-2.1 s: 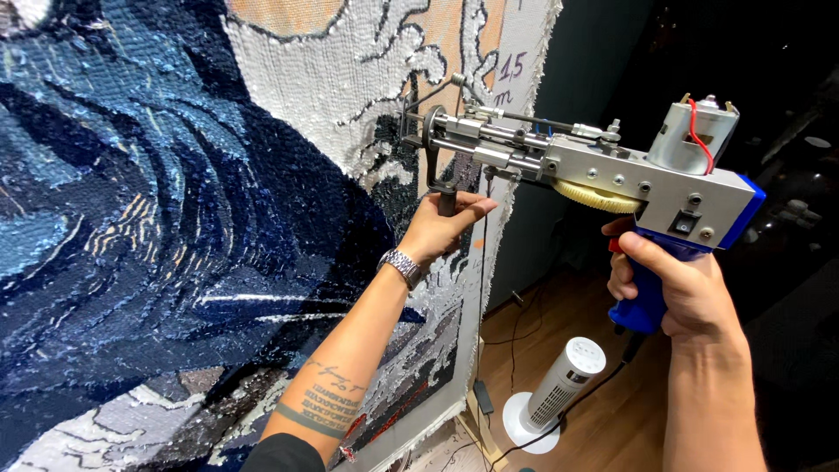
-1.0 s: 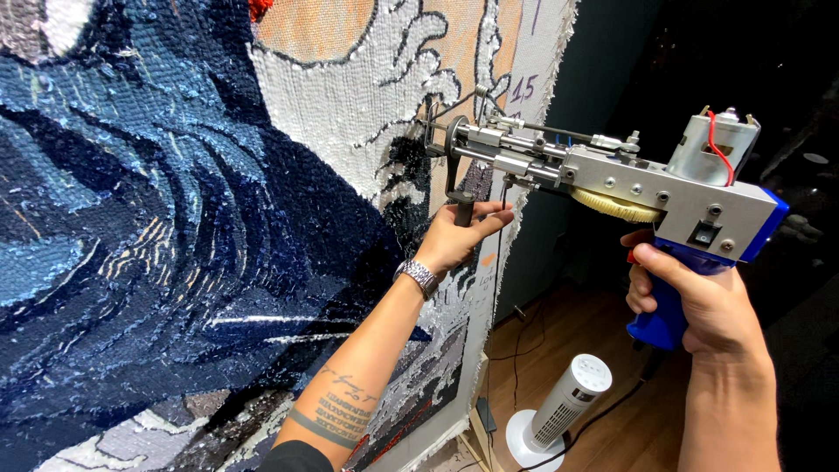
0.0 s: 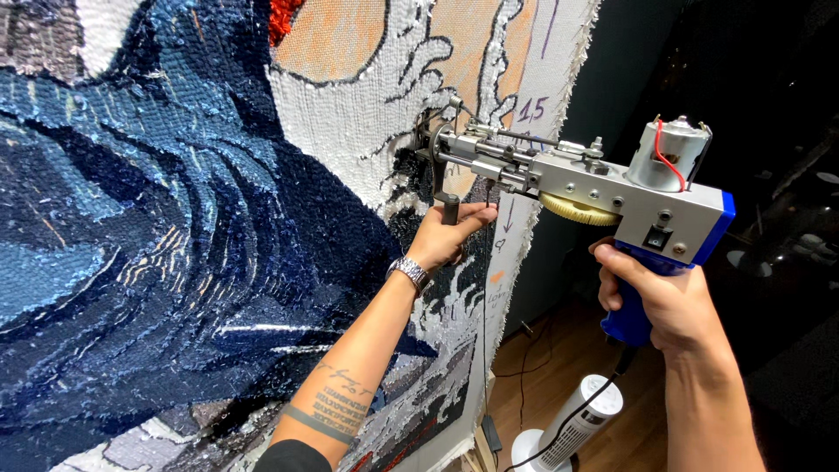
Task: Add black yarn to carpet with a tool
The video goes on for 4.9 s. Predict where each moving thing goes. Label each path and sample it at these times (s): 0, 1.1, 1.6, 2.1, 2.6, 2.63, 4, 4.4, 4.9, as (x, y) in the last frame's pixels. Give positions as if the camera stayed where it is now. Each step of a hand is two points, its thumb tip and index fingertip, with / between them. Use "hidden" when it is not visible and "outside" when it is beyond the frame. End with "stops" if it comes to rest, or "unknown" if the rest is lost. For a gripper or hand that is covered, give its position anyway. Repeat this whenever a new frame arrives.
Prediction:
silver and blue tufting gun: (586, 187) (656, 201) (633, 206) (622, 200) (594, 190) (594, 190) (625, 202) (653, 205) (629, 206)
left hand: (492, 216)/(491, 208) (529, 225)/(527, 228) (515, 248)/(517, 248) (510, 247)/(510, 247) (502, 230)/(504, 216) (501, 229)/(503, 215) (515, 226)/(513, 229) (528, 237)/(523, 236) (517, 249)/(507, 253)
right hand: (600, 252)/(613, 244) (672, 270)/(655, 265) (651, 275)/(659, 261) (641, 268)/(648, 256) (613, 257)/(622, 245) (612, 256)/(619, 245) (638, 269)/(642, 259) (668, 276)/(656, 269) (648, 276)/(655, 255)

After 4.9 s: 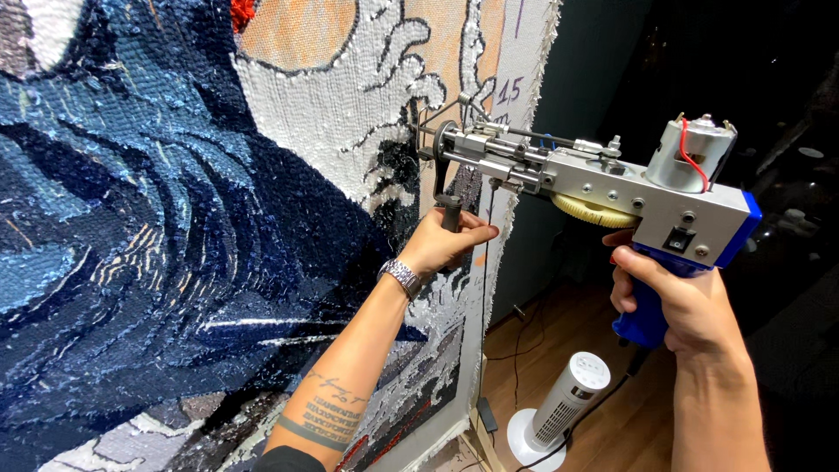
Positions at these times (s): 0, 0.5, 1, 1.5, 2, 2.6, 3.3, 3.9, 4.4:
silver and blue tufting gun: (603, 185) (571, 170) (571, 163) (574, 159) (560, 155) (601, 178) (637, 192) (593, 188) (571, 182)
left hand: (495, 231)/(486, 235) (474, 213)/(479, 217) (472, 201)/(476, 187) (465, 194)/(477, 184) (466, 188)/(471, 180) (490, 208)/(492, 208) (514, 232)/(510, 233) (494, 228)/(489, 232) (483, 217)/(484, 214)
right hand: (620, 253)/(628, 232) (586, 238)/(598, 227) (580, 228)/(593, 229) (586, 231)/(592, 221) (573, 224)/(588, 224) (613, 250)/(607, 243) (651, 265)/(636, 259) (611, 257)/(611, 251) (591, 246)/(592, 241)

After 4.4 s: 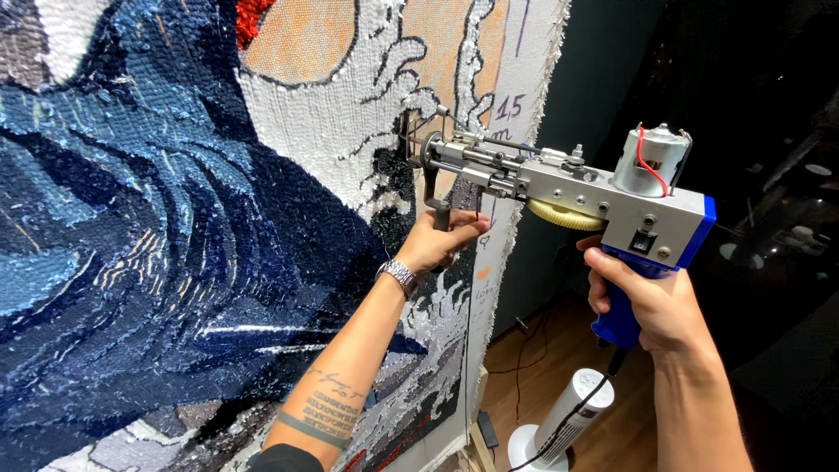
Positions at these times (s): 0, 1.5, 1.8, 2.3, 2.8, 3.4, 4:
silver and blue tufting gun: (572, 191) (579, 199) (573, 197) (576, 206) (590, 230) (543, 298) (357, 359)
left hand: (486, 227)/(486, 223) (483, 226)/(481, 223) (478, 225)/(480, 226) (479, 220)/(483, 233) (483, 234)/(486, 257) (442, 297)/(441, 302) (289, 384)/(294, 397)
right hand: (591, 254)/(593, 250) (594, 261)/(587, 263) (586, 258)/(583, 259) (619, 262)/(603, 238) (633, 285)/(616, 259) (612, 344)/(574, 329) (440, 231)/(440, 235)

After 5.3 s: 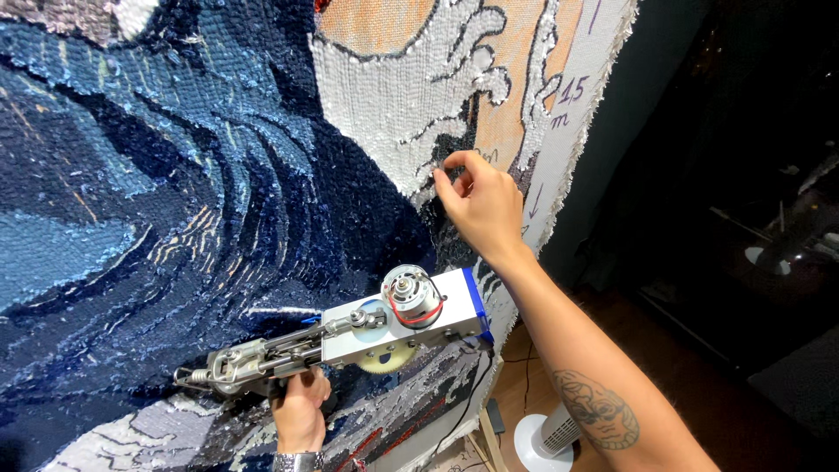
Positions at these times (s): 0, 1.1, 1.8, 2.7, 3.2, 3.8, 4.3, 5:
silver and blue tufting gun: (351, 337) (355, 342) (361, 348) (358, 348) (366, 349) (373, 350) (369, 355) (367, 362)
left hand: (306, 366)/(306, 397) (300, 365)/(303, 398) (306, 364)/(310, 400) (309, 368)/(306, 406) (313, 368)/(313, 401) (319, 367)/(322, 401) (315, 372)/(318, 405) (311, 375)/(328, 395)
right hand: (438, 174)/(445, 175) (442, 167)/(449, 159) (462, 169)/(459, 183) (434, 200)/(461, 223) (466, 218)/(469, 235) (447, 260)/(445, 272) (425, 263)/(435, 280) (435, 249)/(455, 261)

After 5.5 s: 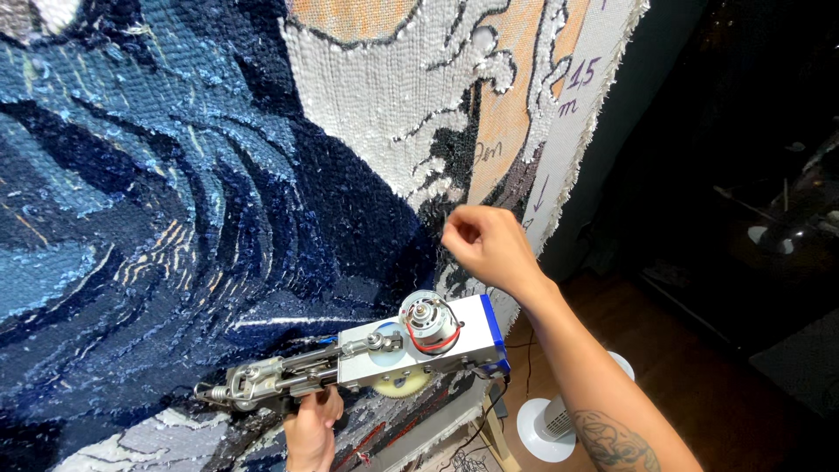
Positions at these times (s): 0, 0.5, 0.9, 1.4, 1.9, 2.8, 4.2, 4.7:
silver and blue tufting gun: (367, 357) (359, 367) (356, 377) (355, 391) (349, 410) (359, 407) (377, 402) (381, 402)
left hand: (319, 382)/(319, 416) (307, 385)/(314, 424) (320, 398)/(315, 422) (309, 402)/(310, 404) (306, 409)/(307, 386) (312, 402)/(318, 386) (325, 400)/(336, 389) (331, 398)/(334, 388)
right hand: (453, 232)/(456, 248) (430, 260)/(455, 269) (437, 281)/(457, 299) (422, 319)/(425, 327) (409, 333)/(409, 341) (435, 270)/(455, 275) (499, 242)/(494, 255) (500, 236)/(498, 243)

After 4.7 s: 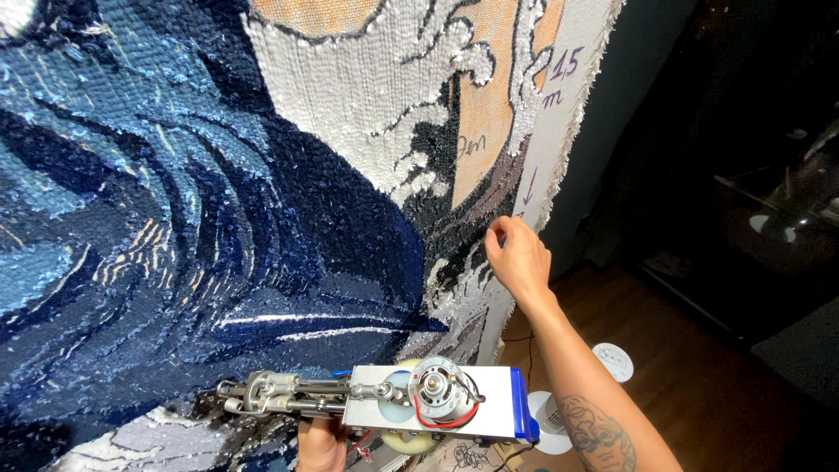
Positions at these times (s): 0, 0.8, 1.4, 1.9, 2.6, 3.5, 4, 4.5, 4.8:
silver and blue tufting gun: (378, 399) (379, 404) (385, 400) (388, 402) (394, 396) stops
left hand: (327, 396)/(331, 385) (330, 400)/(342, 398) (336, 397)/(341, 413) (337, 400)/(342, 416) (341, 406)/(341, 433) (346, 408)/(336, 435) (340, 407)/(331, 436) (341, 407)/(340, 439) (340, 407)/(338, 438)
right hand: (492, 231)/(491, 238) (482, 219)/(485, 238) (466, 237)/(473, 255) (497, 214)/(498, 235) (495, 237)/(496, 245) (502, 223)/(504, 223) (518, 236)/(516, 243) (488, 240)/(487, 246) (508, 249)/(506, 253)

